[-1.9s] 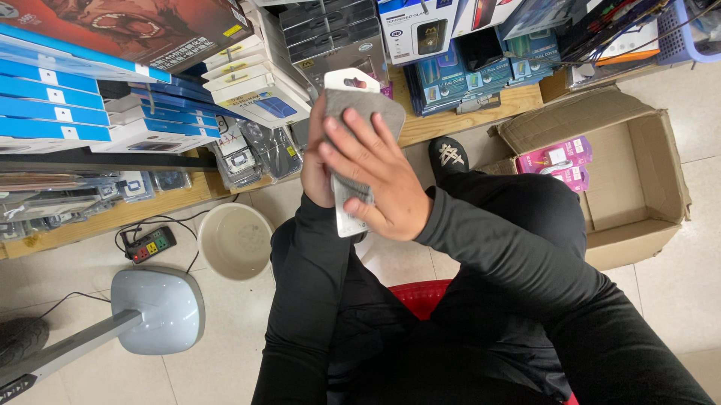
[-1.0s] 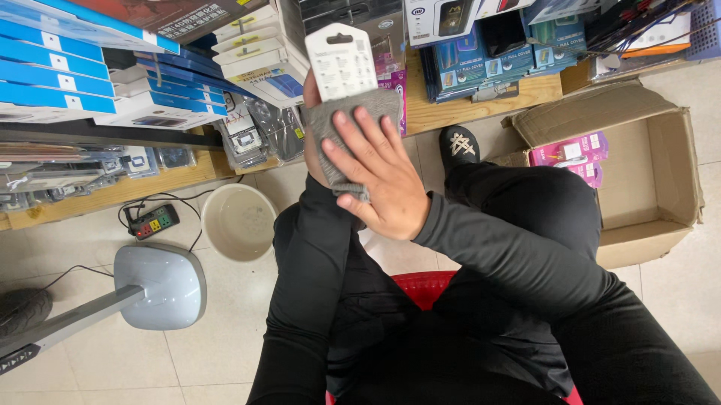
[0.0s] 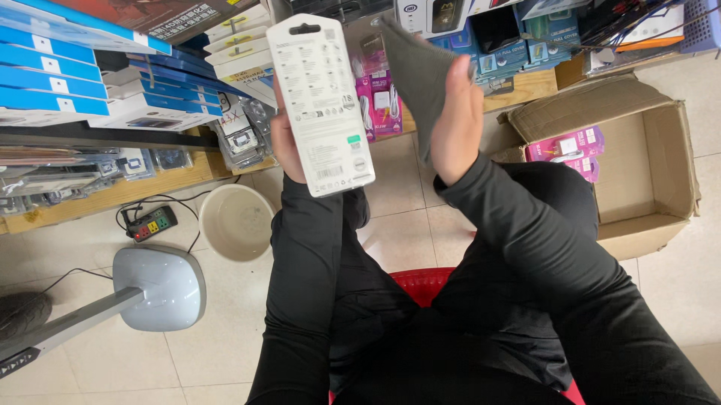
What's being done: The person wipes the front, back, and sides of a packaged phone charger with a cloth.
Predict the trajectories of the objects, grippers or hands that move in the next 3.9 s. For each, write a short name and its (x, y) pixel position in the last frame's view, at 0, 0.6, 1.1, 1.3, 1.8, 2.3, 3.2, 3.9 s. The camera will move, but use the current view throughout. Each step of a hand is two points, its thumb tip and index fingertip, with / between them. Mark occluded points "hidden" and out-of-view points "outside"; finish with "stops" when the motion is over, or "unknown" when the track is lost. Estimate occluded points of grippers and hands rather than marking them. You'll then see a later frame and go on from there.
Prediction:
gray cleaning cloth: (421, 81) (360, 124) (410, 65) (427, 73) (355, 138) (396, 85) (334, 154) (405, 67)
pink packaged phone charger: (322, 106) (328, 112) (381, 132) (362, 118) (348, 104) (401, 155) (309, 102) (407, 152)
left hand: (303, 110)/(300, 63) (309, 114)/(300, 68) (357, 126)/(361, 77) (338, 117)/(339, 65) (336, 105)/(322, 67) (388, 137)/(394, 88) (290, 105)/(268, 66) (392, 145)/(402, 99)
right hand: (461, 58)/(413, 36) (359, 168)/(345, 120) (419, 87)/(401, 40) (465, 61)/(424, 25) (340, 200)/(327, 138) (398, 104)/(387, 40) (331, 213)/(310, 161) (425, 49)/(388, 39)

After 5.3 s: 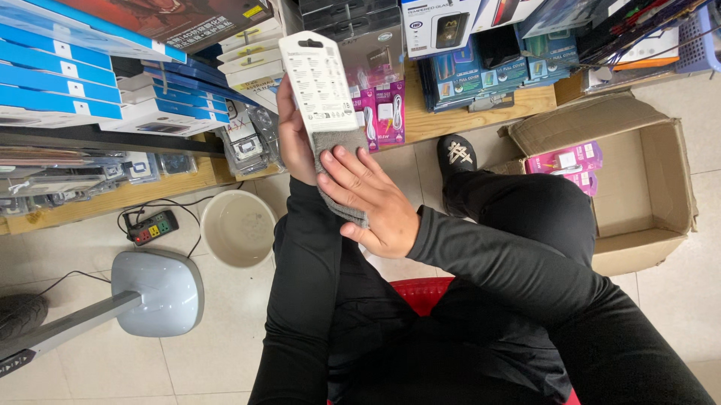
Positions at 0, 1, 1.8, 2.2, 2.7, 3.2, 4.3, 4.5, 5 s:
gray cleaning cloth: (341, 169) (432, 84) (415, 74) (402, 78) (398, 79) (412, 98) (379, 101) (369, 121) (416, 101)
pink packaged phone charger: (322, 110) (395, 128) (375, 130) (359, 121) (369, 129) (342, 102) (332, 105) (303, 99) (333, 98)
left hand: (298, 112)/(294, 71) (385, 138)/(369, 79) (409, 156)/(373, 100) (382, 146)/(339, 92) (396, 150)/(361, 94) (369, 118)/(321, 82) (295, 108)/(337, 72) (266, 109)/(304, 74) (331, 106)/(330, 65)
right hand: (344, 229)/(321, 179) (472, 49)/(469, 52) (414, 123)/(377, 81) (406, 120)/(390, 69) (394, 121)/(377, 95) (443, 64)/(455, 106) (396, 123)/(366, 98) (384, 140)/(361, 113) (445, 105)/(410, 60)

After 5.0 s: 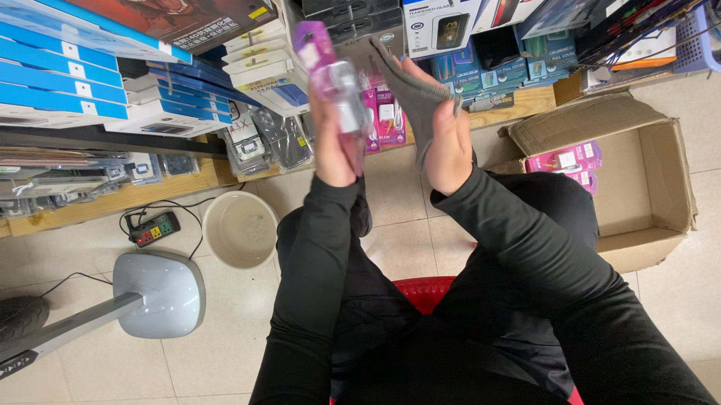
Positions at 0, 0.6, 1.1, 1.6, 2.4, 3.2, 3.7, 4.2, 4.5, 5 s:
gray cleaning cloth: (417, 101) (355, 134) (341, 159) (363, 140) (391, 97) (408, 107) (326, 175) (453, 141) (468, 146) (459, 132)
pink packaged phone charger: (336, 99) (327, 101) (274, 112) (277, 113) (380, 155) (350, 128) (257, 130) (439, 52) (465, 88) (458, 81)
left hand: (334, 106)/(332, 67) (307, 113)/(297, 73) (231, 123)/(292, 79) (233, 141)/(283, 87) (339, 134)/(396, 150) (299, 125)/(361, 109) (221, 129)/(267, 109) (199, 217)/(198, 193) (249, 218)/(248, 193) (293, 234)/(287, 209)
right hand: (445, 104)/(411, 61) (368, 186)/(342, 143) (347, 209)/(322, 168) (385, 175)/(354, 147) (430, 153)/(377, 120) (437, 81)/(451, 118) (303, 171)/(303, 146) (440, 105)/(442, 96) (461, 121)/(469, 116) (458, 117)/(460, 111)

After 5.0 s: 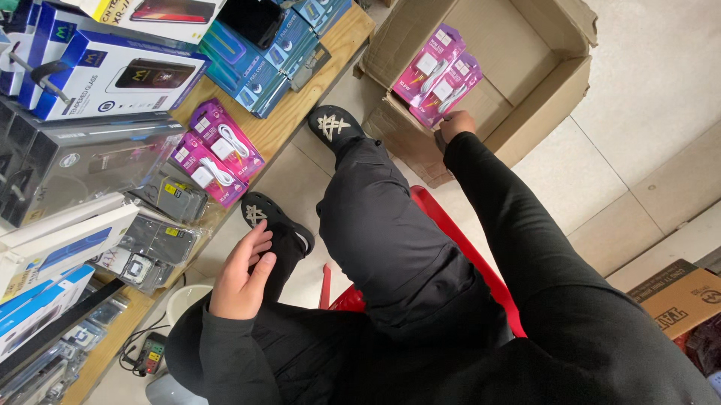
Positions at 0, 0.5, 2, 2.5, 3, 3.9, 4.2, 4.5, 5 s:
gray cleaning cloth: (440, 139) (493, 173) (356, 159) (359, 157) (451, 88) (466, 61) (483, 47) (493, 85) (493, 101)
pink packaged phone charger: (448, 90) (561, 203) stops
pink packaged phone charger: (228, 139) (228, 139) (228, 139) (228, 139) (228, 139) (411, 141) (530, 222) (592, 192) (450, 213)
left hand: (272, 254)/(264, 224) (308, 210)/(306, 185) (321, 159)/(320, 134) (325, 128)/(319, 107) (372, 141)/(373, 150) (401, 153)/(395, 141) (433, 182)/(412, 155) (445, 182)/(427, 117) (380, 173)/(420, 142)
right hand: (441, 124)/(443, 118) (498, 162)/(500, 167) (395, 133)/(413, 159) (388, 158)/(372, 152) (483, 75)/(469, 53) (505, 18)/outside (512, 20)/(500, 5) (482, 83)/(472, 64) (512, 171)/(473, 79)

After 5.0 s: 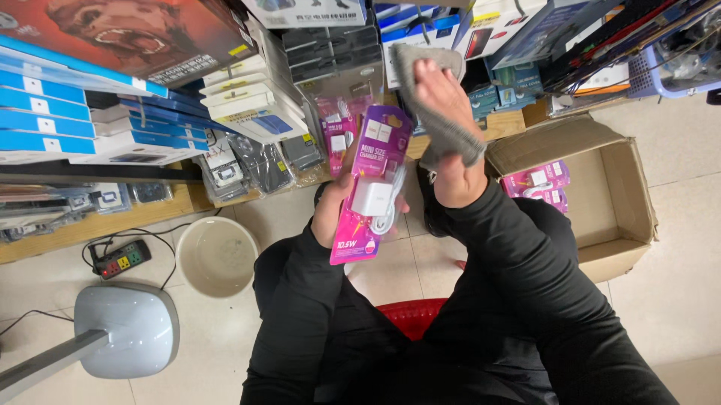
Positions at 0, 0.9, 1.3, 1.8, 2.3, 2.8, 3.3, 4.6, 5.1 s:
gray cleaning cloth: (434, 104) (390, 146) (402, 154) (398, 145) (395, 144) (402, 145) (434, 127) (424, 168) (433, 142)
pink packaged phone charger: (372, 186) (343, 204) (325, 184) (356, 204) (344, 197) (332, 177) (370, 154) (368, 126) (405, 128)
left hand: (352, 175)/(389, 146) (328, 168)/(388, 189) (292, 168)/(364, 184) (343, 173)/(384, 162) (322, 171)/(385, 181) (295, 168)/(367, 172) (363, 173)/(365, 125) (390, 157)/(378, 127) (367, 151)/(327, 111)
right hand: (456, 161)/(417, 87) (416, 204)/(368, 150) (418, 205)/(380, 158) (419, 204)/(375, 147) (407, 195)/(373, 149) (412, 188)/(382, 148) (470, 118)/(450, 116) (434, 147)/(400, 141) (414, 141)/(417, 121)

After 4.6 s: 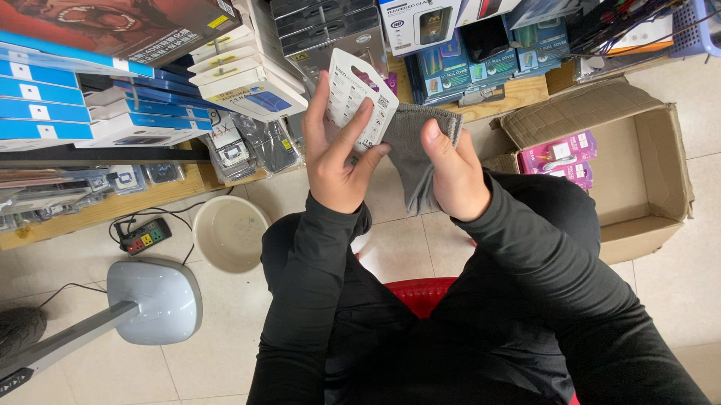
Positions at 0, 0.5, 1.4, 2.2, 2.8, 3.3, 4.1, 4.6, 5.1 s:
gray cleaning cloth: (419, 149) (428, 120) (334, 195) (358, 168) (343, 165) (351, 168) (342, 169) (346, 157) (344, 166)
pink packaged phone charger: (358, 104) (396, 106) (295, 123) (302, 114) (286, 110) (308, 111) (299, 116) (297, 109) (294, 102)
left hand: (386, 136)/(368, 104) (357, 132)/(319, 88) (266, 135)/(299, 79) (285, 141)/(291, 91) (260, 139)/(299, 85) (278, 138)/(325, 84) (269, 142)/(324, 90) (265, 134)/(328, 89) (262, 129)/(294, 77)
right hand: (429, 126)/(394, 119) (408, 120)/(410, 97) (341, 233)/(319, 199) (360, 178)/(340, 150) (342, 208)/(323, 164) (354, 196)/(327, 168) (343, 209)/(324, 167) (340, 186)/(324, 156) (333, 212)/(318, 179)

